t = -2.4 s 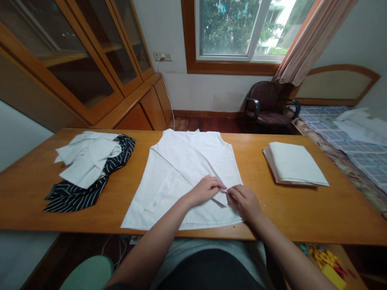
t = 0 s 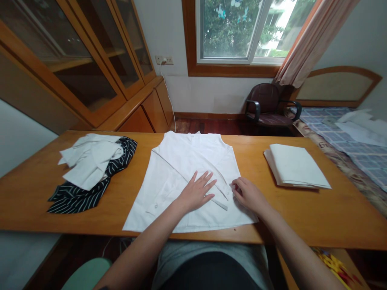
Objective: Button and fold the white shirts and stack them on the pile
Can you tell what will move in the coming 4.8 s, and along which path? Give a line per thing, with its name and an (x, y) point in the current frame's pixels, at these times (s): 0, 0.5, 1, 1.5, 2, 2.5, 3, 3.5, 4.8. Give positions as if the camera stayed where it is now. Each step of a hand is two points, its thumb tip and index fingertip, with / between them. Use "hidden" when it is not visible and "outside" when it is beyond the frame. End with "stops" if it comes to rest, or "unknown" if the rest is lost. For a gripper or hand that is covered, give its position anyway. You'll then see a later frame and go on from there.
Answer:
white long-sleeved button-up shirt: (189, 174) (190, 174) (190, 174) (191, 174) (192, 175) (193, 179) (194, 184) (194, 186) (195, 195)
left hand: (214, 196)/(217, 182) (212, 222)/(222, 211) (197, 192)/(201, 185) (187, 184)/(190, 172) (188, 185)/(190, 172) (188, 190)/(191, 177) (188, 197)/(191, 183) (188, 200)/(191, 185) (176, 179)/(177, 168)
right hand: (234, 189)/(232, 187) (220, 184)/(213, 177) (226, 188)/(219, 178) (221, 186)/(216, 175) (206, 194)/(202, 180) (208, 200)/(203, 185) (210, 208)/(203, 192) (210, 198)/(205, 186) (215, 182)/(215, 170)

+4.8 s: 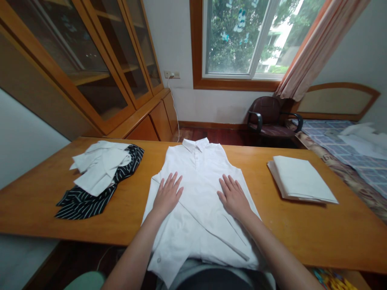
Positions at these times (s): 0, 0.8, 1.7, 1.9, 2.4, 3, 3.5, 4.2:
white long-sleeved button-up shirt: (200, 205) (202, 199) (208, 199) (206, 197) (205, 194) stops
left hand: (181, 188)/(182, 177) (184, 192)/(179, 180) (192, 180)/(193, 171) (191, 180)/(191, 170) (192, 186)/(188, 175) (190, 177)/(189, 167) (189, 177)/(189, 167) unknown
right hand: (219, 192)/(219, 180) (217, 177)/(212, 166) (227, 209)/(228, 194) (226, 202)/(226, 188) (232, 175)/(228, 166) (212, 179)/(213, 168) (234, 168)/(235, 159) (217, 163)/(217, 156)

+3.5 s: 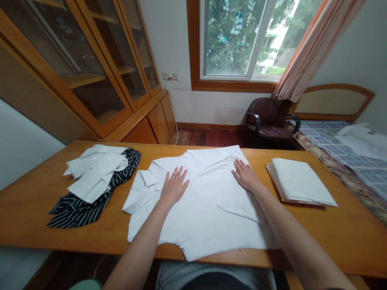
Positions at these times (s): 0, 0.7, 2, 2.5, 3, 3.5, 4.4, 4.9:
right hand: (233, 171)/(234, 162) (215, 166)/(215, 159) (219, 160)/(222, 152) (225, 156)/(227, 151) (230, 174)/(233, 165) (255, 169)/(253, 166) (249, 180)/(253, 184) (255, 180)/(257, 181)

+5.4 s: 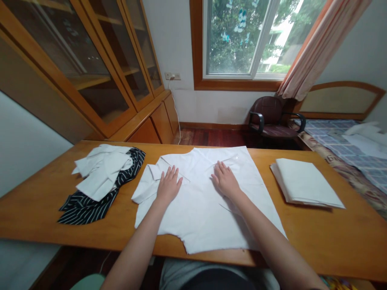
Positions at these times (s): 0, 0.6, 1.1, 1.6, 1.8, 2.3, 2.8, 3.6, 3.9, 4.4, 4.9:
white long-sleeved button-up shirt: (207, 197) (208, 196) (208, 195) (208, 196) (207, 196) (212, 196) (220, 196) (219, 196) (219, 197) (218, 193) (219, 193)
left hand: (180, 178)/(178, 168) (180, 177)/(178, 168) (151, 179)/(141, 170) (145, 187)/(133, 176) (144, 185)/(133, 171) (167, 175)/(164, 156) (195, 202)/(199, 187) (171, 228)/(177, 207) (168, 209)/(166, 200) (168, 199)/(165, 185) (175, 186)/(173, 176)
right hand: (216, 175)/(218, 166) (228, 171)/(230, 162) (252, 180)/(247, 174) (249, 183)/(243, 178) (242, 187)/(236, 182) (229, 193)/(222, 190) (223, 191)/(216, 188) (201, 202)/(197, 200) (203, 199)/(198, 198) (203, 196)/(196, 194) (179, 233)/(180, 219)

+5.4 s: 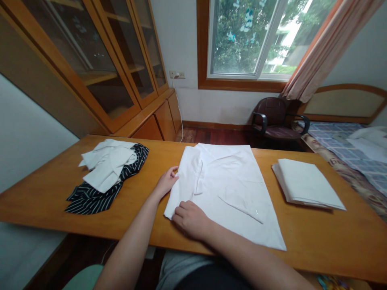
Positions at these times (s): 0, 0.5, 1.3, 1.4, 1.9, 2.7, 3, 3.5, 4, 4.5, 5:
white long-sleeved button-up shirt: (220, 191) (220, 190) (222, 189) (222, 189) (222, 188) (213, 191) (212, 192) (203, 191) (217, 191) (216, 192) (214, 194)
left hand: (178, 177)/(179, 169) (178, 174)/(179, 167) (201, 157)/(201, 150) (201, 155)/(200, 148) (199, 153)/(199, 147) (176, 177)/(168, 166) (174, 180)/(168, 167) (170, 169)/(171, 153) (215, 187)/(222, 173) (190, 179)/(190, 171) (188, 182)/(187, 169)
right hand: (174, 220)/(177, 221) (195, 204)/(189, 196) (198, 213)/(192, 196) (198, 214)/(192, 197) (200, 224)/(192, 208) (245, 190)/(239, 183) (242, 193)/(236, 186) (236, 196)/(230, 190) (236, 196)/(230, 190) (221, 204)/(217, 196) (219, 208)/(215, 200)

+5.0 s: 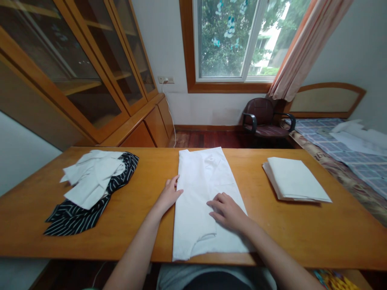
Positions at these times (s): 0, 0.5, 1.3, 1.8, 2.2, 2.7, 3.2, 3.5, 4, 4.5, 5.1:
left hand: (180, 189)/(179, 176) (202, 175)/(203, 166) (198, 162)/(197, 154) (198, 162)/(197, 154) (199, 168)/(202, 161) (198, 165)/(198, 157) (195, 161)/(193, 153) unknown
right hand: (212, 213)/(208, 205) (212, 213)/(208, 204) (188, 234)/(180, 218) (190, 260)/(180, 247) (213, 214)/(205, 204) (225, 203)/(220, 190) (227, 204)/(221, 192) (234, 199)/(228, 196) (235, 196)/(229, 191) (235, 195)/(229, 190) (233, 198)/(228, 191)

